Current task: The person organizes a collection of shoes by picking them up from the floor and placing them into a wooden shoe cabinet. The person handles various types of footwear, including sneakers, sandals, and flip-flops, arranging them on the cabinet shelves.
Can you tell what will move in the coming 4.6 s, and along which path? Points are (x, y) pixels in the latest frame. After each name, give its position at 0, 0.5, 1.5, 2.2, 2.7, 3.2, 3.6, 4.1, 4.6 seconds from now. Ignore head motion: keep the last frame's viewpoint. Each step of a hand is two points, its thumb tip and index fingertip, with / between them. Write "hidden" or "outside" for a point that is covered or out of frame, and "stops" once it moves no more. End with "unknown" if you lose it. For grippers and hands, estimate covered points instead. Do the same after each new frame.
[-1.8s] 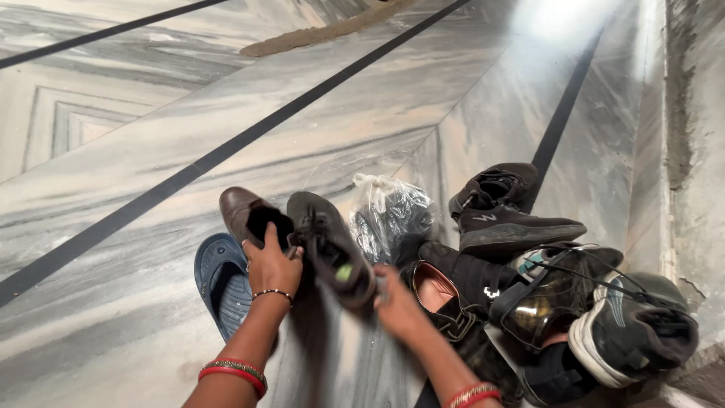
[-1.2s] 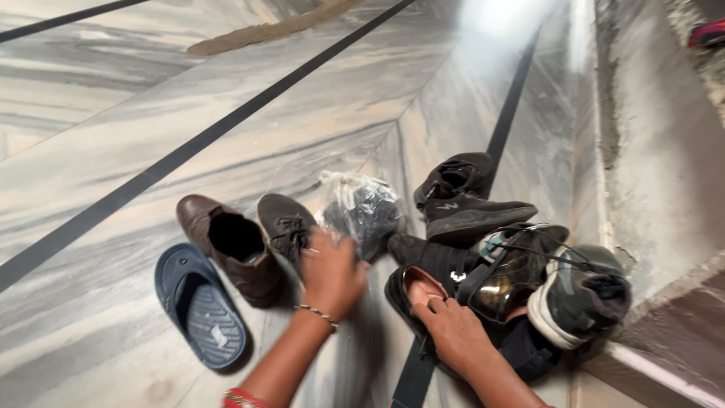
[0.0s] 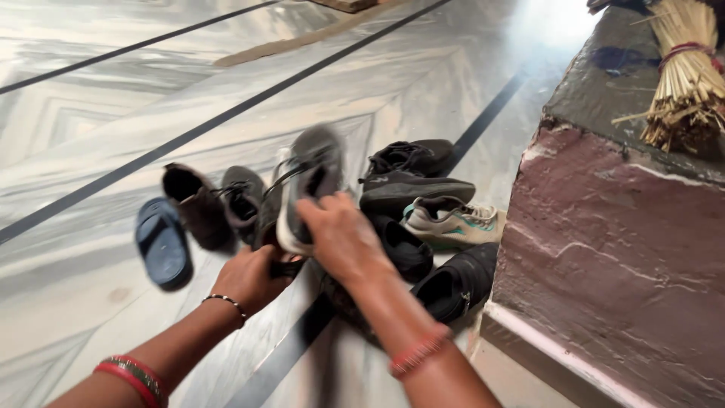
dark sneaker with green insole: (242, 202) (242, 202) (242, 202) (242, 202) (242, 202) (242, 202) (227, 182) (209, 172) (159, 178)
grey sneaker with white sole: (310, 187) (285, 251) (285, 240) (108, 195) outside (4, 293) stops
beige and teal sneaker: (453, 222) (453, 222) (457, 218) (312, 226) (95, 299) (113, 298) stops
shiny dress shoe: (275, 227) (256, 288) (256, 288) (256, 288) (256, 288) (265, 278) (280, 250) (281, 253) (271, 251)
black lace-up sneaker: (412, 158) (412, 158) (412, 158) (412, 158) (412, 158) (412, 158) (412, 158) (405, 161) (395, 187)
left hand: (295, 275)/(280, 268) (317, 262)/(285, 259) (304, 296)/(309, 288) (128, 224)/(138, 198) outside/(2, 269) (268, 278)/(258, 232) (288, 261)/(284, 216) (287, 255)/(289, 217) (289, 259)/(282, 218)
right hand: (317, 229)/(304, 214) (326, 294)/(308, 284) (420, 223)/(424, 218) (308, 219)/(293, 217) (111, 310)/(113, 313) (322, 192)/(343, 176) (347, 188)/(372, 148) (357, 202)/(383, 158) (376, 220)/(371, 192)

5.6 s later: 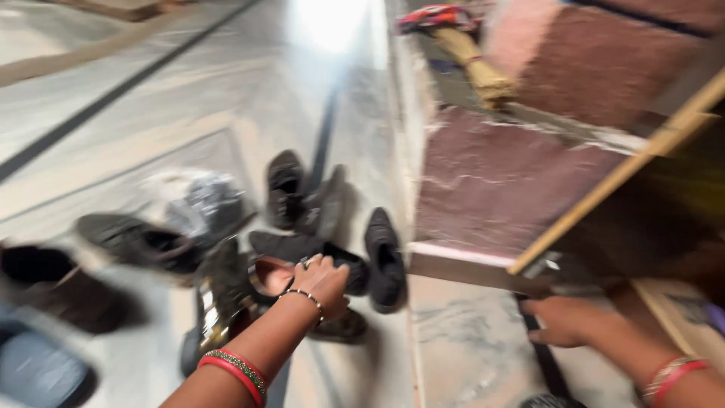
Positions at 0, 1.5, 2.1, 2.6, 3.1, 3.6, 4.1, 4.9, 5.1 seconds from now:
shiny dress shoe: (220, 300) (216, 298) (145, 273) (156, 298) stops
shiny dress shoe: (304, 297) (300, 299) (227, 283) (231, 281) (216, 251) (231, 261) stops
black slip-on shoe: (385, 261) (385, 261) (385, 261) (383, 252) (340, 248) (342, 242) stops
black patterned flat mule: (549, 402) (549, 402) (549, 402) (549, 402) (549, 402) (549, 402) (549, 402) (530, 392) (484, 367)
left hand: (343, 298)/(340, 278) (249, 380)/(251, 326) (170, 342)/(146, 315) (252, 367)/(249, 316) (249, 304)/(238, 269) (359, 298)/(362, 287) (483, 333)/(482, 337) (502, 385)/(486, 357) (489, 377)/(461, 344)
right hand: (535, 340)/(528, 314) (342, 348)/(335, 292) (269, 336)/(253, 310) (372, 298)/(378, 279) (336, 269)/(331, 252) (447, 298)/(435, 294) (564, 369)/(549, 352) (529, 374)/(531, 359) (499, 344)/(489, 338)

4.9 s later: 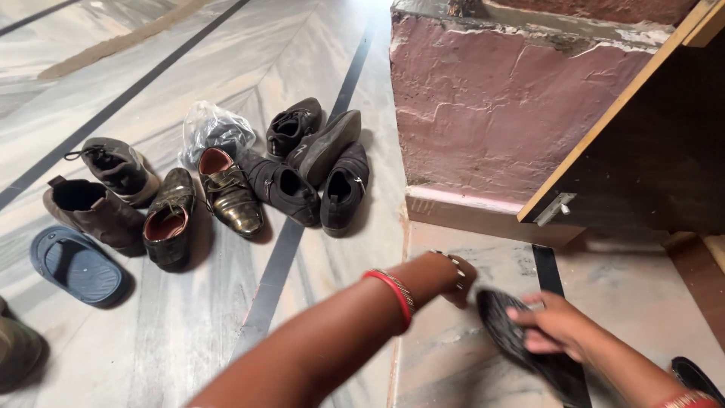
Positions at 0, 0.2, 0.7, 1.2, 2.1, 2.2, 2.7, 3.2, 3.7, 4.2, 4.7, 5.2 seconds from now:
black patterned flat mule: (527, 340) (468, 306) (387, 240) stops
black patterned flat mule: (697, 380) (697, 380) (697, 380) (697, 380) (697, 380) (697, 380) outside outside (558, 353) (418, 304) (401, 305) (395, 261)
left hand: (466, 315)/(461, 291) (450, 305)/(436, 277) (390, 214)/(378, 208) (429, 229)/(432, 230) (656, 290)/(646, 282) (657, 297)/(647, 289) (662, 340)/(657, 342) (597, 315)/(592, 308) (551, 331)/(508, 281) (420, 305)/(429, 285) (391, 282)/(403, 266) (364, 245)/(354, 242)
right hand: (511, 314)/(524, 303) (474, 279)/(471, 275) (398, 211)/(393, 213) (475, 275)/(469, 263) outside outside outside outside/(707, 407) (528, 310)/(525, 307) (441, 290)/(441, 283) (433, 359)/(433, 345) (404, 299)/(400, 295)

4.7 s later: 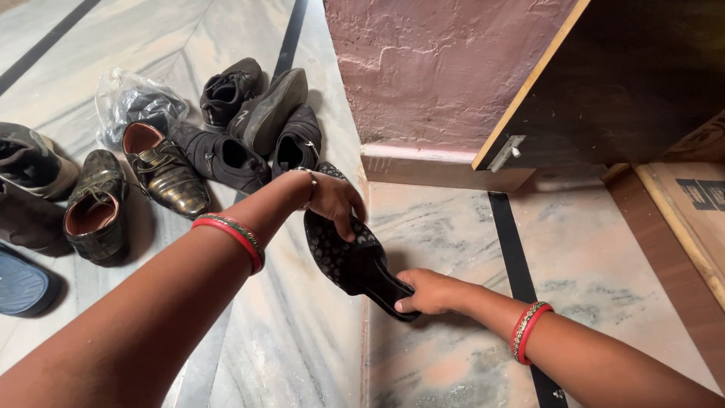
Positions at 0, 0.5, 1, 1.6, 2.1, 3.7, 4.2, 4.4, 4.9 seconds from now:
black patterned flat mule: (357, 258) (351, 220) (353, 198) (339, 189) stops
grey flip-flop with cream bow: outside outside outside outside outside outside outside outside (605, 287)
left hand: (347, 240)/(359, 223) (319, 208)/(309, 208) (350, 208)/(345, 208) (432, 215)/(433, 196) (557, 234)/(564, 214) outside (661, 201)/(662, 176) (632, 207)/(633, 184) (587, 213)/(553, 225)
right hand: (397, 309)/(397, 296) (363, 256)/(360, 253) (393, 278)/(384, 264) (513, 275)/(499, 255) (580, 241)/(573, 217) outside unknown

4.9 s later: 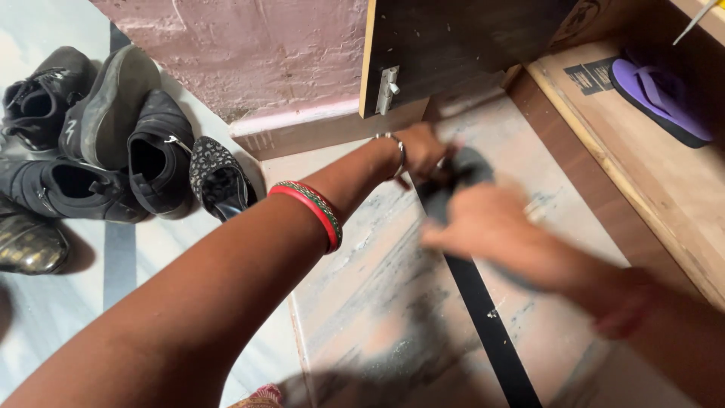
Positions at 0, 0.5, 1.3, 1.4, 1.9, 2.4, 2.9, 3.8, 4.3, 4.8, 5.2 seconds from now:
grey flip-flop with cream bow: (436, 193) (390, 238) (398, 231) (397, 230) (397, 235) (385, 224) (216, 240) (87, 247) (97, 221) (90, 155) (106, 159)
grey flip-flop with cream bow: (487, 215) (477, 246) (489, 242) (492, 250) (496, 260) (487, 264) (483, 250) (178, 231) (179, 228) (160, 154) (178, 155)
left hand: (465, 139)/(444, 158) (432, 192)/(410, 189) (388, 235)/(409, 221) (386, 239)/(415, 224) (386, 239)/(402, 210) (367, 223)/(374, 213) (175, 232)/(185, 230) (66, 280)/(52, 230) (136, 245)/(60, 192) (142, 181)/(80, 156) (151, 194)/(133, 173)
right hand: (432, 230)/(478, 234) (464, 238)/(457, 235) (521, 231)/(501, 235) (522, 236)/(503, 241) (517, 261)/(527, 225) (499, 255)/(499, 236) (494, 256)/(498, 233) (193, 203)/(173, 180) (201, 267)/(205, 191) (184, 186)/(180, 144) (203, 202)/(187, 174)

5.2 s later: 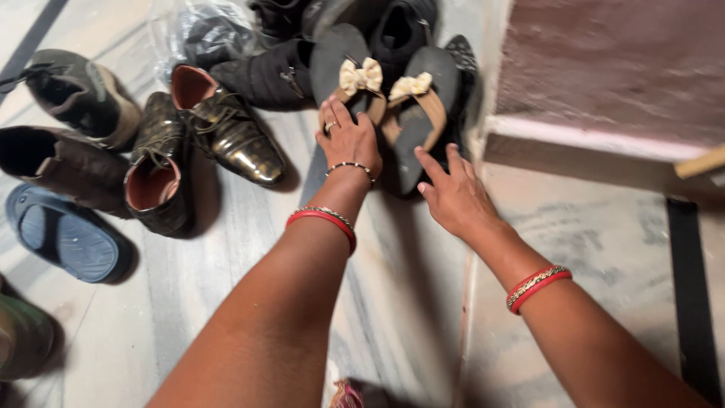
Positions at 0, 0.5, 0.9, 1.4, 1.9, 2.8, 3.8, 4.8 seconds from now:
left hand: (368, 150)/(361, 120) (522, 161)/(524, 163) outside outside outside outside outside outside
right hand: (424, 188)/(422, 149) (631, 246)/(619, 216) outside outside outside outside unknown

